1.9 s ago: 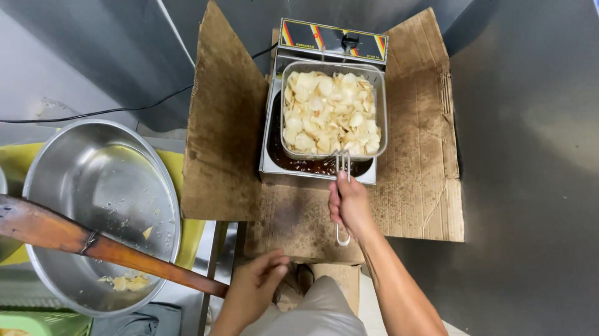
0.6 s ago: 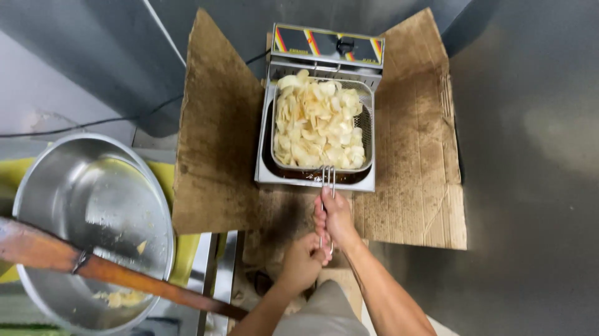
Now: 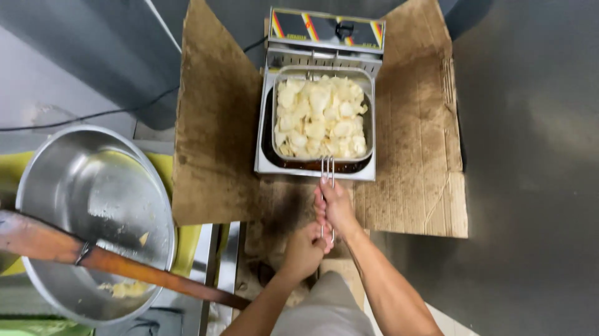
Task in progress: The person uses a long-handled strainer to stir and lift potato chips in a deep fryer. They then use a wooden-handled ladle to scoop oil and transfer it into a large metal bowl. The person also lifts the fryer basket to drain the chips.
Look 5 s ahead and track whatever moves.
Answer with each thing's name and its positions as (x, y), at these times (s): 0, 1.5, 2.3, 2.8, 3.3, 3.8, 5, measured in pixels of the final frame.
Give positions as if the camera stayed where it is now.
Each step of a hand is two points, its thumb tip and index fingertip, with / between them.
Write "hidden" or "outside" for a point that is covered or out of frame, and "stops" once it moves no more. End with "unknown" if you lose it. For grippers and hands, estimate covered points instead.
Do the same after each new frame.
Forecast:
wire fryer basket of potato chips: (323, 117) (321, 116) (329, 93) (330, 100) (337, 100) (329, 111) (326, 119)
left hand: (324, 234)/(330, 229) (329, 235)/(334, 229) (321, 240)/(324, 241) (325, 241)/(329, 237) (325, 241)/(331, 235) (335, 225)/(341, 214) (297, 278)/(293, 260)
right hand: (323, 173)/(317, 188) (323, 177)/(317, 189) (326, 182)/(321, 198) (325, 185)/(318, 199) (330, 180)/(322, 195) (332, 156)/(324, 171) (349, 168)/(321, 189)

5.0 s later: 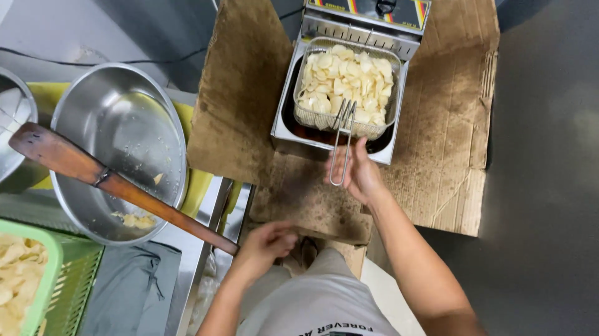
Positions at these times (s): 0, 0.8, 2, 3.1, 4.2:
wire fryer basket of potato chips: (347, 89) (326, 99) (273, 64) outside hidden
mesh strainer with long wooden handle: (101, 177) (102, 181) outside outside (368, 131)
left hand: (292, 243)/(292, 227) (217, 246)/(214, 241) (91, 296)/(88, 311) (24, 325)/(25, 324) (213, 244)/(215, 241)
right hand: (362, 142)/(331, 160) (359, 97)/(353, 107) (320, 136)/(324, 152) outside (405, 154)/(409, 141)

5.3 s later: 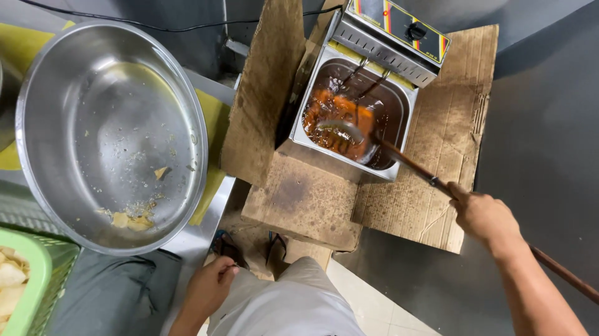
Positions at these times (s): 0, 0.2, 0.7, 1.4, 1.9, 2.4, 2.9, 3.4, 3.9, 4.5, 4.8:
mesh strainer with long wooden handle: (434, 181) (438, 165) (453, 158) (398, 168) (400, 171) (449, 155) (432, 172) (407, 175) (455, 165) (429, 173) (412, 177)
left hand: (235, 270)/(234, 267) (233, 271)/(231, 267) (188, 272)/(185, 270) (168, 263)/(167, 275) (176, 261)/(169, 278) (177, 263)/(173, 274) (179, 262)/(174, 274) (179, 261)/(175, 272) (179, 263)/(171, 275) (179, 262)/(174, 273) (179, 261)/(175, 272)
right hand: (452, 202)/(449, 181) (456, 185)/(452, 165) (475, 181)/(459, 154) (405, 189)/(407, 177) (401, 189)/(410, 177) (465, 174)/(462, 151) (437, 189)/(443, 172) (412, 193)/(417, 173) (457, 190)/(469, 169) (438, 193)/(442, 169) (421, 196)/(420, 174)

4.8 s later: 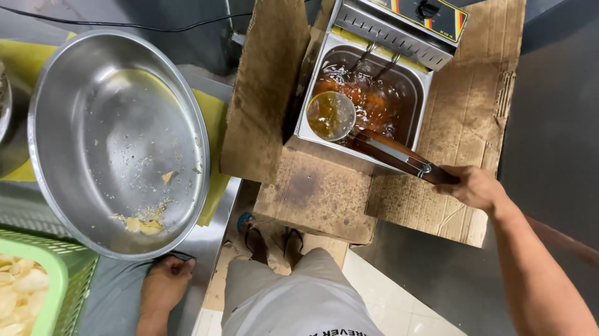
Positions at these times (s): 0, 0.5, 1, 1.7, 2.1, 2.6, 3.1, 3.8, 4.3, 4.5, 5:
mesh strainer with long wooden handle: (425, 171) (483, 156) (437, 163) (445, 179) (482, 153) (426, 167) (443, 181) (467, 167) (423, 180) (408, 207) (417, 222)
right hand: (434, 191)/(434, 167) (485, 181)/(499, 153) (443, 179)/(450, 163) (457, 203)/(454, 180) (497, 169)/(496, 150) (440, 186)/(440, 163) (451, 205)/(454, 183) (481, 188)/(482, 170) (436, 204)/(430, 185) (415, 232)/(418, 224) (414, 239)/(429, 217)

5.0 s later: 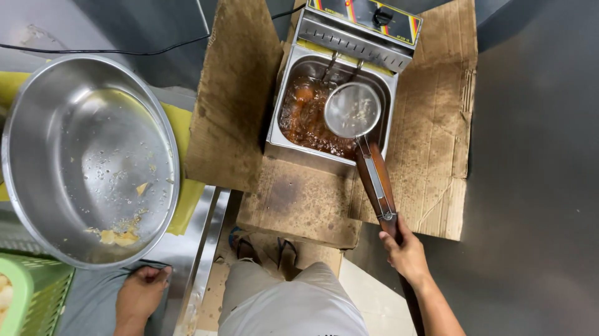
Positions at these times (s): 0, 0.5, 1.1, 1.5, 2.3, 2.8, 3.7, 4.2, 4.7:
mesh strainer with long wooden handle: (387, 217) (420, 186) (386, 176) (397, 212) (373, 224) (317, 236) (230, 249) (291, 221) (418, 160)
right hand: (384, 233)/(400, 212) (421, 203)/(428, 178) (402, 193)/(396, 170) (394, 234)/(405, 204) (368, 240)/(374, 229) (315, 270)/(331, 220) (247, 277)/(235, 237) (292, 259)/(307, 211) (423, 178)/(424, 152)

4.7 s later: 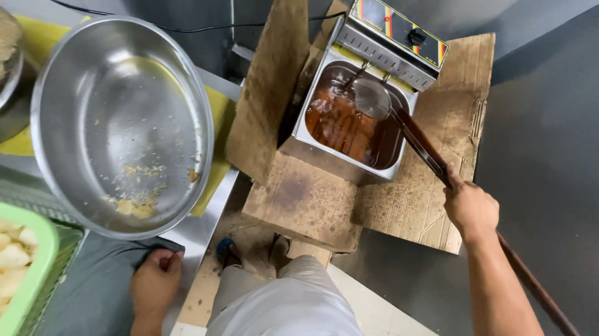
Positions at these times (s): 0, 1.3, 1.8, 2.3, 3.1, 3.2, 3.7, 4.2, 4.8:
mesh strainer with long wooden handle: (444, 171) (427, 149) (455, 161) (427, 167) (448, 164) (446, 172) (405, 177) (450, 187) (412, 174)
right hand: (447, 187)/(449, 164) (440, 166)/(432, 145) (469, 174)/(454, 150) (438, 182)/(430, 160) (456, 182)/(451, 156) (452, 188)/(450, 163) (414, 194)/(411, 173) (451, 210)/(461, 183) (415, 191)/(420, 170)

